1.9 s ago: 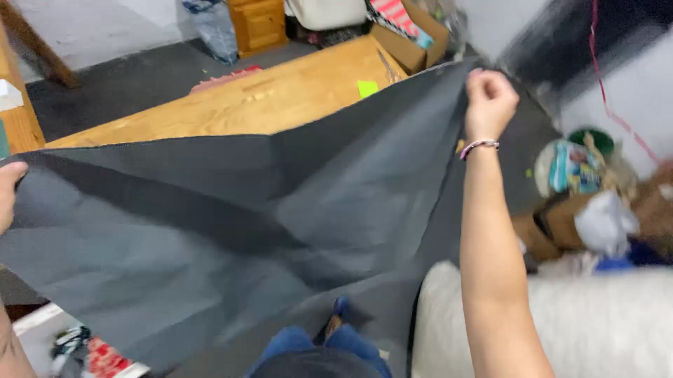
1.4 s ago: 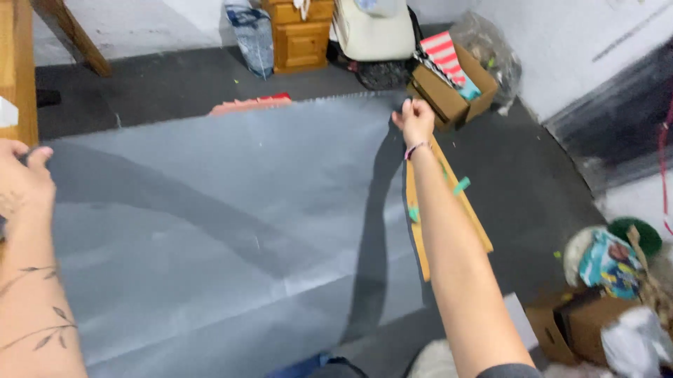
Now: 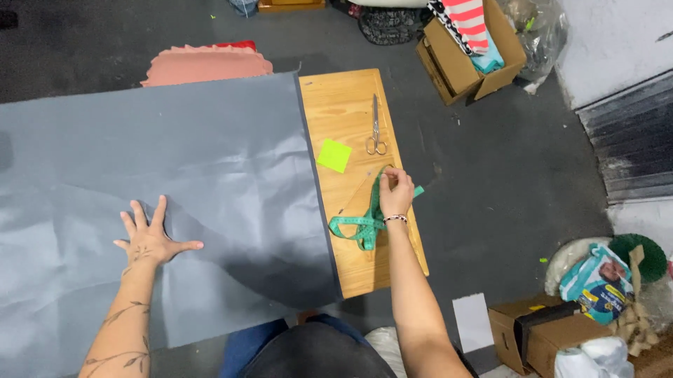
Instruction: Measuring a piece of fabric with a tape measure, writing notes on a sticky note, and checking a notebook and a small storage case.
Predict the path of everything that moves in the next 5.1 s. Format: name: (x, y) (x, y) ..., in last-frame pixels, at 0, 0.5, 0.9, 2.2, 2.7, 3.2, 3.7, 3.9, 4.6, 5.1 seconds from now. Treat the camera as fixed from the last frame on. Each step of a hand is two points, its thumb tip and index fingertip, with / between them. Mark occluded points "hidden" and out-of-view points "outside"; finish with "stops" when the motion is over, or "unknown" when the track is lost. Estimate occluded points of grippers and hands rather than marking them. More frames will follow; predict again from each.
green tape measure: (365, 223) (380, 223) (302, 260) (107, 319) (113, 300) (66, 278) (80, 277) (102, 270) (100, 272) outside
left hand: (205, 246)/(160, 198) (348, 251)/(349, 232) (221, 264)/(229, 276) outside outside outside outside outside outside (279, 279)/(296, 258)
right hand: (385, 176)/(386, 173) (342, 250)/(338, 245) (368, 242)/(368, 242) (121, 239)/(125, 233) (132, 234)/(130, 229) (310, 208)/(316, 209) (331, 222)/(332, 221) (335, 217)/(345, 216) (342, 224)/(342, 225) (305, 278)/(308, 272)

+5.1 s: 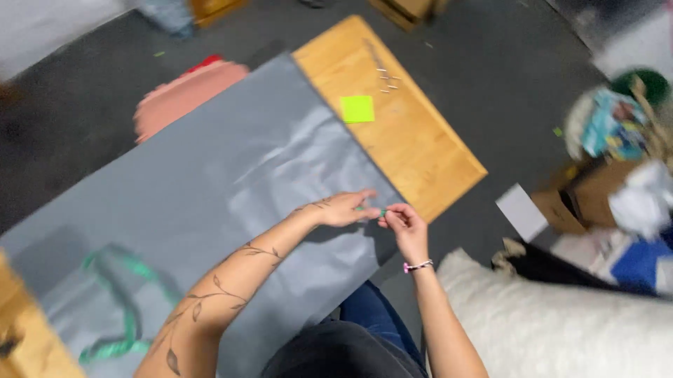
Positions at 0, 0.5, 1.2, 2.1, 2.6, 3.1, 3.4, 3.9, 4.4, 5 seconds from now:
green tape measure: (131, 273) (300, 137) (313, 122) (313, 116) (251, 57) stops
orange pen with clear cap: (381, 127) (381, 127) (381, 127) (381, 127) (370, 134) (378, 112) (372, 116) (372, 115) (375, 117) (381, 118)
left hand: (380, 213)/(377, 197) (294, 118)/(288, 116) (277, 58)/(279, 57) (267, 56)/(272, 44) (343, 122)/(340, 111) (343, 117)/(339, 115) (343, 122)/(336, 112) (343, 115)/(336, 104) stops
right hand: (388, 214)/(388, 208) (407, 246)/(407, 244) (409, 241)/(410, 242) (412, 220)/(420, 230) (366, 124)/(375, 138) (354, 120)/(356, 113) (349, 118)/(349, 112) (348, 115)/(348, 114) (350, 117)/(350, 115) (355, 119)/(357, 115)

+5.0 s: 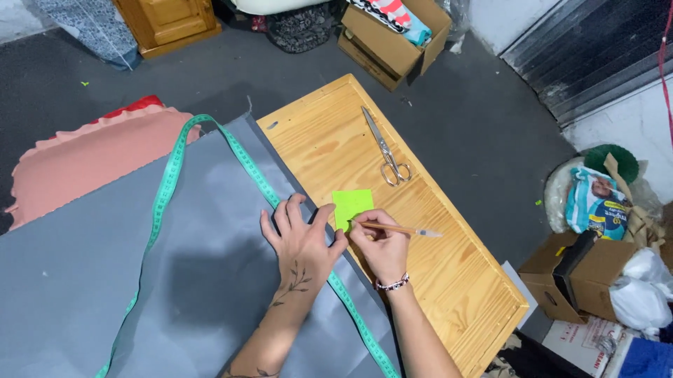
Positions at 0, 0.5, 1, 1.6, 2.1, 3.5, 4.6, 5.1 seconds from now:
orange pen with clear cap: (394, 228) (397, 227) (398, 225) (427, 225) (446, 223) (390, 226) (391, 224) (421, 217)
left hand: (334, 228)/(328, 209) (332, 231)/(327, 209) (332, 230)/(328, 208) (331, 230)/(326, 208) (331, 232)/(331, 207) (334, 232)/(328, 208) (343, 234)/(342, 207) (341, 236)/(341, 208)
right hand: (353, 226)/(357, 221) (354, 226)/(359, 220) (356, 226)/(360, 220) (378, 215)/(383, 212) (404, 213)/(418, 214) (353, 227)/(357, 223) (353, 230)/(358, 224) (383, 215)/(385, 210)

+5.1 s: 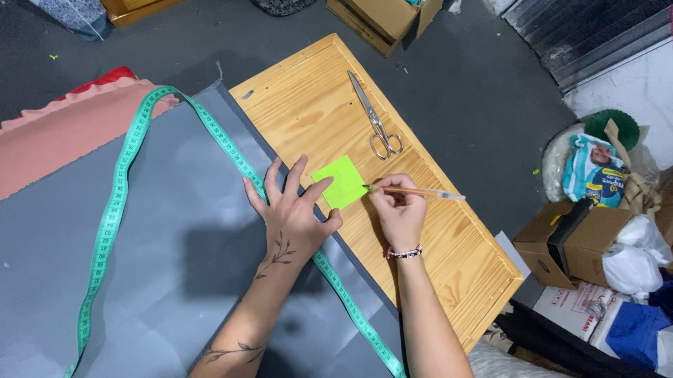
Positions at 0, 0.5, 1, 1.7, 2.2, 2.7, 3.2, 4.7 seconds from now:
orange pen with clear cap: (414, 191) (389, 200) (386, 200) (390, 199) (391, 198) (394, 197) (395, 196) (393, 203)
right hand: (373, 190)/(376, 186) (344, 210)/(351, 201) (342, 210)/(345, 200) (347, 209)/(350, 202) stops

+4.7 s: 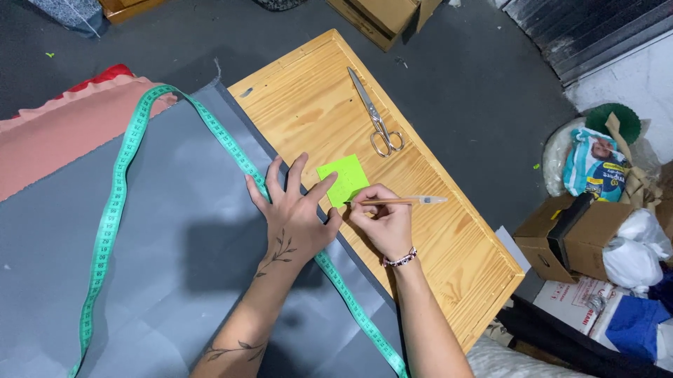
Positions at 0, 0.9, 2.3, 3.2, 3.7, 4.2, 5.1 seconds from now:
green tape measure: (157, 91) (157, 91) (157, 91) (157, 91) (157, 91) (157, 91) outside
orange pen with clear cap: (394, 201) (398, 201) (400, 201) (408, 198) (407, 198) (382, 187) (382, 187)
neon green sticky note: (343, 180) (343, 180) (340, 181) (341, 181) (341, 182) (343, 184) (330, 170)
left hand: (329, 214)/(334, 180) (328, 213)/(334, 180) (326, 216)/(332, 183) (327, 216)/(333, 183) (326, 215)/(334, 182) (329, 219)/(330, 183) outside
right hand: (351, 207)/(355, 199) (354, 205)/(356, 198) (354, 206)/(359, 198) (362, 198)/(366, 191) (361, 197)/(367, 190) (380, 195)/(389, 181) unknown

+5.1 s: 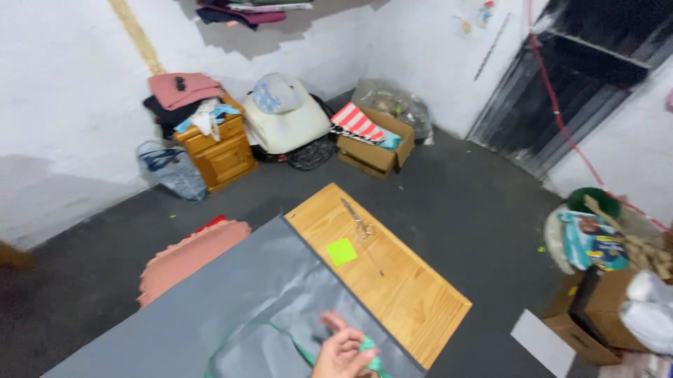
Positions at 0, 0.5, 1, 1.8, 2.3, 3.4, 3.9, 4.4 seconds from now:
grey fabric with zebra-print reverse: (231, 331) (231, 331) (231, 331) (231, 331) (231, 331) (231, 331) (231, 331) outside
green tape measure: (347, 347) (283, 323) (365, 328) (391, 295) (396, 264) (391, 270) (377, 294) (397, 297)
left hand: (369, 350)/(361, 339) (217, 339)/(211, 335) (320, 371)/(293, 341) (396, 321)/(395, 314) outside unknown

